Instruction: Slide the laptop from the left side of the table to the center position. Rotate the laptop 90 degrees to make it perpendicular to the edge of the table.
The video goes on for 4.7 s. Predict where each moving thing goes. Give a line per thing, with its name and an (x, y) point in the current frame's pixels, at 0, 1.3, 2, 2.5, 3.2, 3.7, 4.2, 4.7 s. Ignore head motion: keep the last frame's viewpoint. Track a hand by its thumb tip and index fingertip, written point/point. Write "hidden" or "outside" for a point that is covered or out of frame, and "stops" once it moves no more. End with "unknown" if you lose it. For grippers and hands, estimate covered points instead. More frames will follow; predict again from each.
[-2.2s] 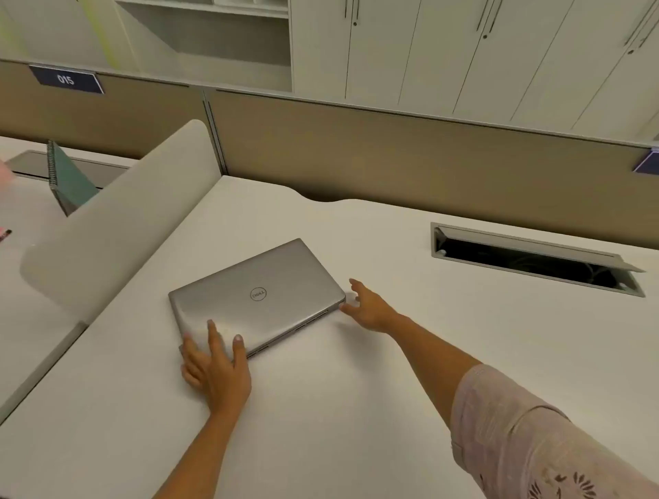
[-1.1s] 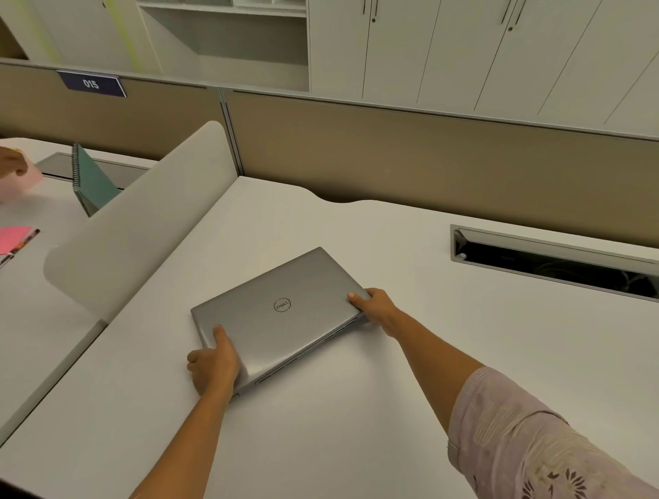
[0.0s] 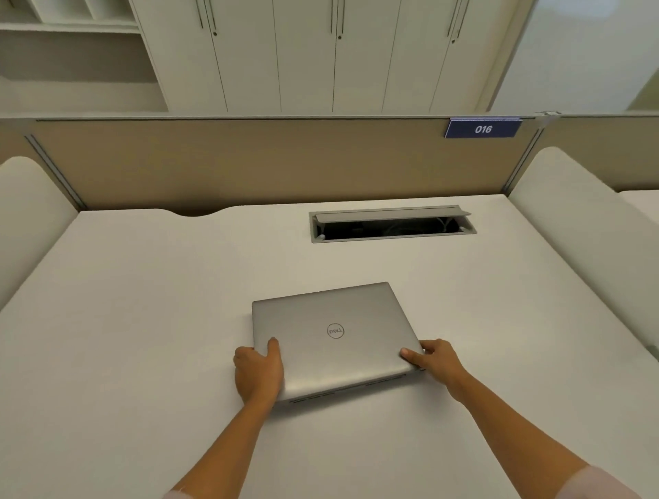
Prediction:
left hand: (272, 340)/(252, 353) (291, 341)/(267, 348) (290, 369)/(267, 388) (300, 349)/(310, 369) (297, 275)/(294, 292) (331, 265)/(319, 276) (314, 342)/(293, 321) (280, 392)/(256, 417)
right hand: (400, 353)/(409, 360) (416, 341)/(422, 348) (346, 298)/(350, 277) (338, 302)/(348, 291) (375, 327)/(395, 333) (378, 362)/(389, 371) (392, 343)/(398, 348) (392, 302)/(401, 285)

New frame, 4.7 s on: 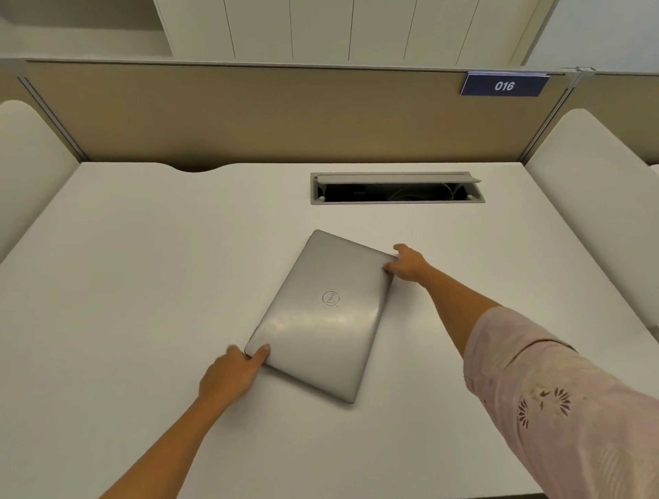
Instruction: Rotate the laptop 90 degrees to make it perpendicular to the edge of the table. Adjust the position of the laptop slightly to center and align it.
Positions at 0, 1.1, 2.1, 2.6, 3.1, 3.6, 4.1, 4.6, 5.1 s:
silver Dell laptop: (329, 300) (343, 295) (346, 299) (346, 293) stops
left hand: (266, 345)/(242, 366) (296, 267)/(270, 280) (298, 350)/(275, 306) (301, 344)/(278, 303) (300, 341)/(279, 301) (302, 342)/(279, 301) (304, 343)/(281, 300) (303, 342)/(280, 298) (300, 345)/(281, 308)
right hand: (385, 266)/(397, 251) (412, 311)/(431, 325) (388, 352)/(391, 311) (388, 340)/(387, 301) (388, 336)/(387, 299) (388, 335)/(389, 298) (389, 336)/(390, 300) (388, 335)/(391, 298) (385, 349)/(387, 316)

